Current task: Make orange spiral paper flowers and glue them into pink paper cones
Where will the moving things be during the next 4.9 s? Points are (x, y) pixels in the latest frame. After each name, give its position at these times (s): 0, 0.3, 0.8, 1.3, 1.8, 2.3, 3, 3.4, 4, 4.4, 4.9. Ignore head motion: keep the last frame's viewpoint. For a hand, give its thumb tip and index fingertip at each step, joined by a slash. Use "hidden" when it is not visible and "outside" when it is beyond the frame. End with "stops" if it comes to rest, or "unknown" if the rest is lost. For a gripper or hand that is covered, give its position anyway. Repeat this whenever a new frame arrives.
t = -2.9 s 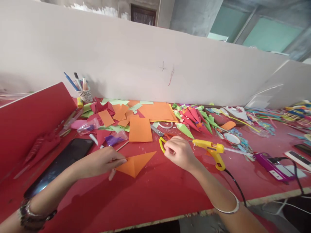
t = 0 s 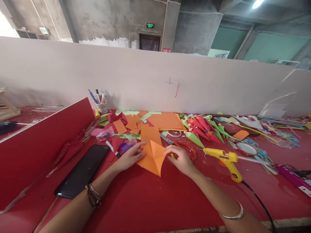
orange folded paper triangle: (154, 157) (157, 148) (161, 149) (157, 148) (156, 153) (157, 155) (155, 156) (158, 155) (153, 157) (153, 161) (154, 166)
left hand: (147, 153)/(149, 145) (149, 155)/(148, 156) (150, 153)/(147, 155) (153, 155)/(152, 163) (156, 159)/(155, 167) (156, 163)/(158, 164) (157, 161)/(157, 167) (155, 159)/(158, 156) (153, 157)/(153, 160) (153, 158)/(152, 162) (153, 158)/(152, 167)
right hand: (166, 155)/(165, 157) (169, 149)/(171, 152) (166, 150)/(165, 149) (163, 155)/(161, 155) (158, 159)/(156, 163) (157, 162)/(156, 163) (160, 159)/(159, 158) (163, 155)/(161, 156) (160, 160)/(161, 161) (161, 159)/(161, 159) (158, 163)/(160, 164)

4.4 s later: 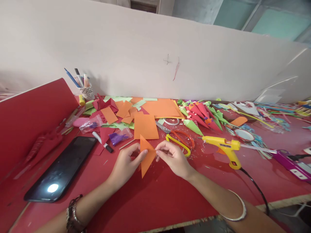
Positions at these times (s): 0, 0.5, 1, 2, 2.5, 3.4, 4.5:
orange folded paper triangle: (147, 155) (149, 160) (153, 155) (152, 153) (153, 151) (153, 154) (148, 161)
left hand: (147, 151)/(146, 155) (148, 151)/(146, 161) (147, 155)/(150, 144) (154, 156)/(156, 162) (155, 157)/(154, 163) (154, 156)/(156, 168) (147, 153)/(146, 172)
right hand: (157, 151)/(157, 152) (154, 156)/(155, 157) (154, 155)/(153, 152) (154, 156)/(156, 156) (154, 157)/(153, 147) (154, 155)/(153, 161) (154, 169)/(151, 158)

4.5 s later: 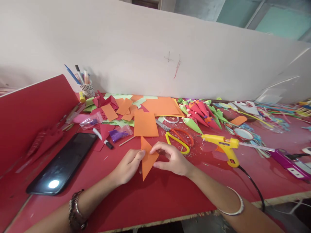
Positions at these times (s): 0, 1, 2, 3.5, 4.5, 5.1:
orange folded paper triangle: (148, 157) (151, 156) (149, 150) (145, 150) (147, 147) (145, 141)
left hand: (146, 150)/(145, 168) (152, 152)/(145, 164) (150, 152)/(153, 168) (152, 153)/(142, 166) (149, 149)/(143, 162) (144, 141)/(140, 153)
right hand: (153, 165)/(151, 155) (157, 152)/(156, 149) (155, 152)/(157, 153) (155, 153)/(158, 163) (156, 150)/(159, 162) (161, 136)/(159, 141)

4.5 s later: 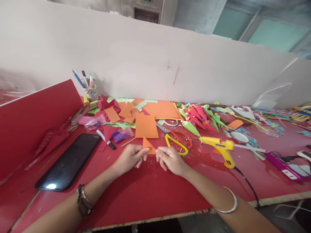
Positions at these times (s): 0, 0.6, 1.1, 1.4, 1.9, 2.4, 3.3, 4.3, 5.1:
orange folded paper triangle: (148, 147) (146, 142) (143, 141) (136, 147) (133, 147) stops
orange rectangular paper sheet: (146, 126) (146, 126) (144, 123) (140, 127) (140, 128) (140, 127) (160, 174) (152, 174) (151, 173)
left hand: (150, 149)/(144, 161) (145, 141)/(142, 153) (143, 142)/(141, 152) (137, 147)/(131, 158) (132, 143)/(126, 138) (136, 141)/(134, 132) (145, 174)/(151, 158) (150, 188)/(151, 157) (150, 191)/(151, 157)
right hand: (156, 150)/(159, 162) (161, 137)/(159, 142) (149, 137)/(148, 127) (151, 133)/(148, 122) (145, 137)/(149, 125) (144, 140)/(146, 126) (174, 182)/(165, 185) (150, 166)/(156, 168) (150, 163)/(155, 166)

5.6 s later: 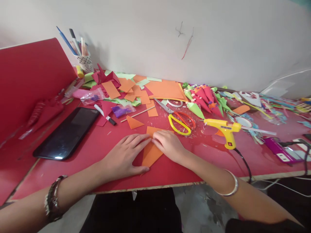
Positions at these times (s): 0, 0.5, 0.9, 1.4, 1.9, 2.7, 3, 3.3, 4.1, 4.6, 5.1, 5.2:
orange rectangular paper sheet: (153, 149) (152, 147) (152, 147) (152, 147) (152, 147) (153, 148) (153, 147) (156, 145) (157, 144) (154, 146) (162, 141) (161, 148)
left hand: (149, 168)/(153, 140) (145, 167)/(156, 159) (145, 168)/(155, 156) (140, 175)/(153, 157) (132, 185)/(150, 170) (147, 166)/(149, 156) (143, 170)/(152, 149) (141, 171)/(151, 147) (139, 171)/(152, 147) (145, 168)/(154, 149) (142, 143)/(145, 143) (143, 145)/(144, 144)
right hand: (153, 139)/(155, 143) (152, 139)/(156, 143) (152, 139)/(155, 143) (151, 139)/(155, 142) (152, 139)/(155, 142) (152, 139)/(155, 142) (152, 139)/(154, 140) (158, 163)/(151, 157) (182, 147)/(176, 142) (170, 148)/(163, 136) (169, 163)/(175, 125) (170, 167)/(172, 132)

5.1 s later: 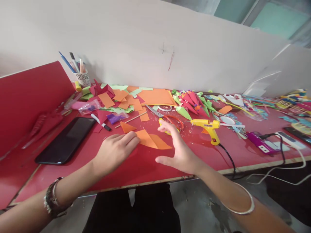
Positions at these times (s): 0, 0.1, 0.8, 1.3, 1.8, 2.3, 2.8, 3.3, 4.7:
orange rectangular paper sheet: (151, 140) (150, 146) (149, 158) (148, 152) (147, 150) (147, 151) (151, 147) (148, 148) (146, 150)
left hand: (133, 143)/(136, 144) (133, 144)/(135, 144) (134, 166)/(143, 162) (142, 161)/(135, 162) (140, 158)/(132, 161) (135, 158)/(127, 162) (133, 164)/(152, 161) (125, 189)/(141, 160) (124, 169)/(136, 153)
right hand: (155, 157)/(158, 125) (157, 161)/(155, 131) (157, 166)/(151, 160) (152, 158)/(152, 155) (153, 154)/(156, 153) (153, 153)/(157, 154) (153, 153)/(157, 155) (153, 158)/(143, 156) (153, 152)/(145, 149)

